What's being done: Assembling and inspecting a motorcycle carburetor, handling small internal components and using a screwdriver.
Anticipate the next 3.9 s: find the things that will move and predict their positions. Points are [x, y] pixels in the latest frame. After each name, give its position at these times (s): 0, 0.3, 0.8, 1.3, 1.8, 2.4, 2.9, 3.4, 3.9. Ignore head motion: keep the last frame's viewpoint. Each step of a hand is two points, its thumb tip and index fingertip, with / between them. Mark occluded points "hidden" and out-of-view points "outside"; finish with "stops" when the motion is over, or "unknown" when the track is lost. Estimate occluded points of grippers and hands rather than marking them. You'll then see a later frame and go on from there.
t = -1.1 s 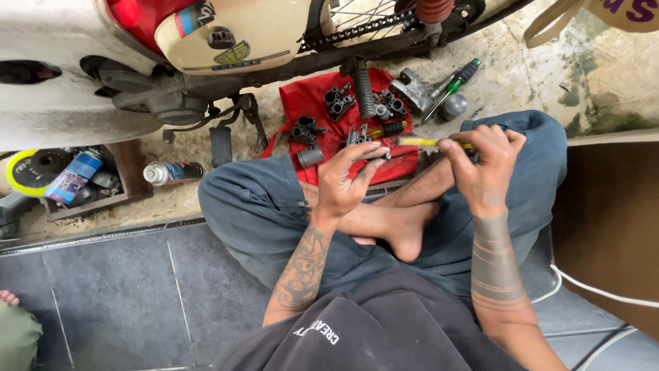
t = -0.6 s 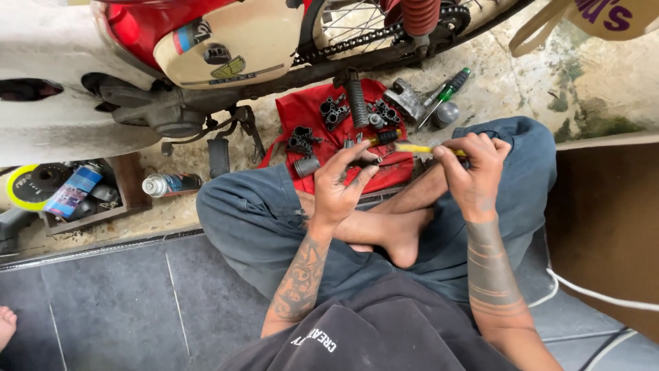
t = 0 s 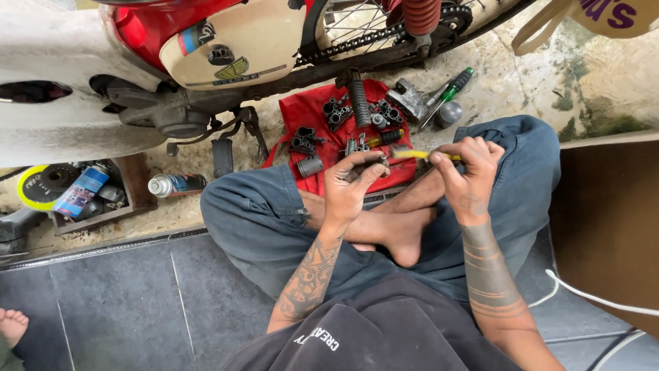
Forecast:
left hand: [383, 167]/[381, 153] [382, 166]/[382, 154] [384, 166]/[384, 154] [382, 163]/[386, 151] [386, 166]/[383, 148] [379, 165]/[382, 149] [381, 164]/[384, 146] [378, 164]/[375, 133] [376, 162]/[363, 125]

